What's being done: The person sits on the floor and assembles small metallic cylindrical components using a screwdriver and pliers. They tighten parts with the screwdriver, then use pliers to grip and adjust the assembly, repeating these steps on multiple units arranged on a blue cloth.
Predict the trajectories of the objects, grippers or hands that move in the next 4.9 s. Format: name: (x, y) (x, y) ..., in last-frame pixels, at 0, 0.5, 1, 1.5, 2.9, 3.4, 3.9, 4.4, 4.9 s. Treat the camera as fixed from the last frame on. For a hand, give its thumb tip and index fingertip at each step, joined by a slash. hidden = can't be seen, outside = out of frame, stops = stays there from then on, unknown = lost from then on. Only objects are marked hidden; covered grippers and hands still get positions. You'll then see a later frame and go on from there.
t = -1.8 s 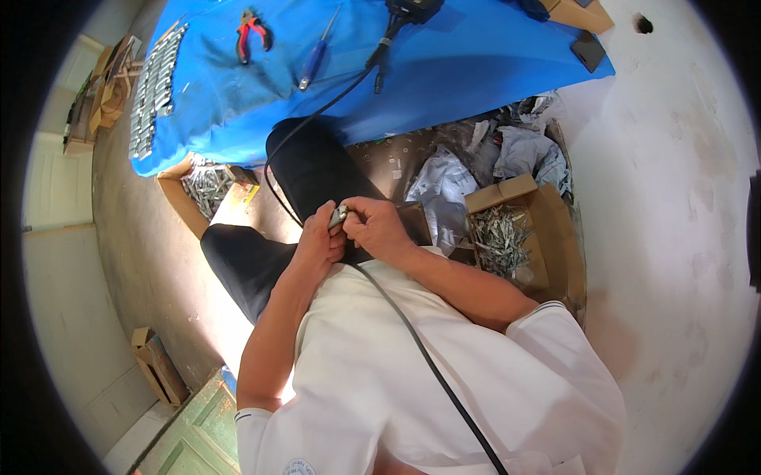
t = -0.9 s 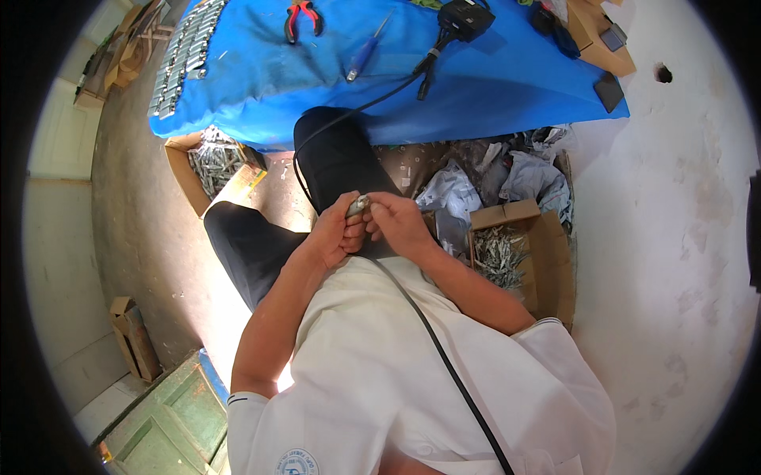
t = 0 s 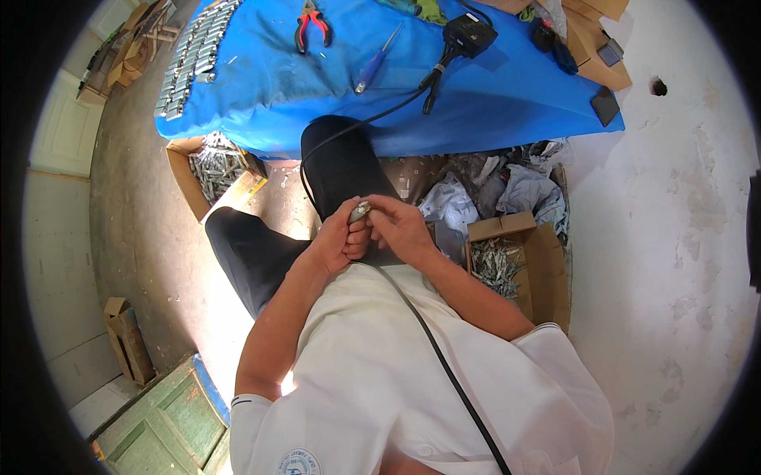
small silver metal cylindrical component: (358, 211) (355, 213) (376, 221) (387, 227) (279, 125) (299, 39) (307, 47) (307, 52) (278, 67)
left hand: (357, 196)/(348, 226) (354, 193)/(344, 227) (371, 201)/(365, 233) (381, 207)/(379, 238) (272, 109)/(283, 143) (294, 23)/(292, 48) (297, 29)/(300, 59) (297, 33)/(297, 68) (262, 50)/(272, 84)
right hand: (373, 214)/(364, 205) (369, 215)/(363, 203) (390, 217)/(387, 210) (401, 225)/(406, 221) (306, 132)/(309, 121) (313, 38)/(320, 36) (319, 49)/(326, 43) (320, 49)/(328, 45) (348, 17)/(354, 17)

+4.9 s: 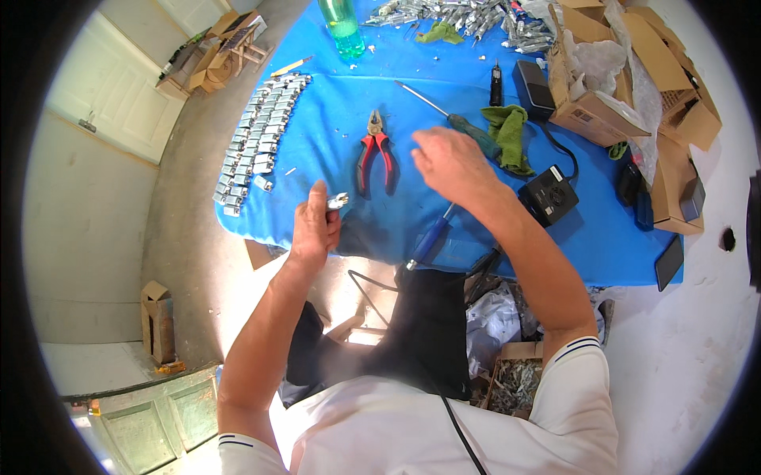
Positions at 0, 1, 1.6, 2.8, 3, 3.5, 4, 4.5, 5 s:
small silver metal cylindrical component: (337, 202) (344, 241) (346, 247) (344, 262) stops
green-handled screwdriver: (454, 120) (471, 113) (446, 123) (432, 136) stops
left hand: (320, 179)/(329, 219) (326, 222)/(342, 257) (328, 228)/(346, 262) (327, 249)/(343, 279) (329, 250)/(343, 279) (332, 248)/(345, 276) stops
right hand: (417, 155)/(424, 152) (485, 133)/(494, 129) (458, 144)/(470, 129) (387, 178)/(402, 157) (383, 173)/(406, 152) (374, 165)/(401, 147) (388, 148)/(410, 140) (446, 153)/(461, 145) (440, 158)/(454, 139)

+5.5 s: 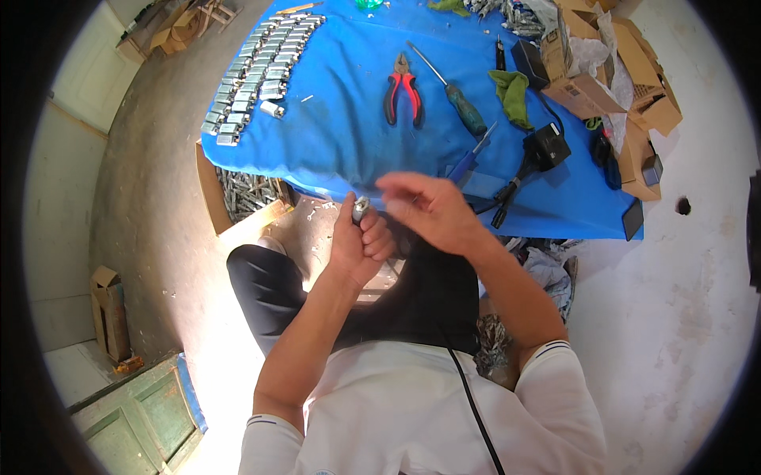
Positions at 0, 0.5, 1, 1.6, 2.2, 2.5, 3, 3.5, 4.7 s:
small silver metal cylindrical component: (359, 209) (373, 233) (367, 260) (381, 269) (374, 273) (372, 275) (366, 273) (379, 281) (387, 303)
left hand: (354, 193)/(359, 228) (364, 212)/(370, 253) (351, 238)/(366, 278) (367, 260)/(385, 288) (358, 258)/(379, 283) (355, 257)/(372, 290) (354, 251)/(373, 289) (368, 260)/(369, 295) (379, 275)/(378, 313)
right hand: (394, 202)/(386, 183) (387, 233)/(378, 222) (382, 254)/(370, 247) (389, 270)/(369, 265) (386, 280)/(366, 267) (385, 279)/(364, 268) (394, 274)/(370, 267) (393, 276)/(387, 275) (409, 301)/(420, 305)

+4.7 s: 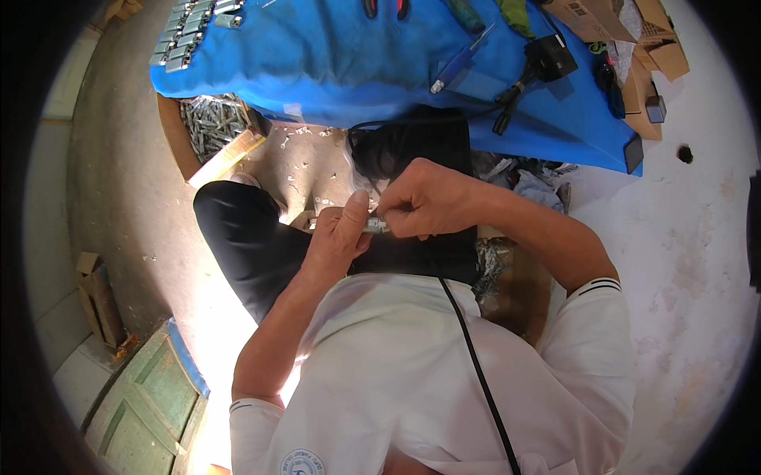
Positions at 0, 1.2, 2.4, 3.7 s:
small silver metal cylindrical component: (373, 224) (323, 82) (331, 86) (324, 87)
green-handled screwdriver: (458, 5) outside (486, 64) (487, 61)
left hand: (361, 190)/(363, 238) (306, 68)/(324, 101) (310, 71)/(328, 106) (307, 73)/(323, 108)
right hand: (400, 221)/(413, 225) (473, 5)/outside (532, 102)/(538, 75) (525, 107)/(533, 89)

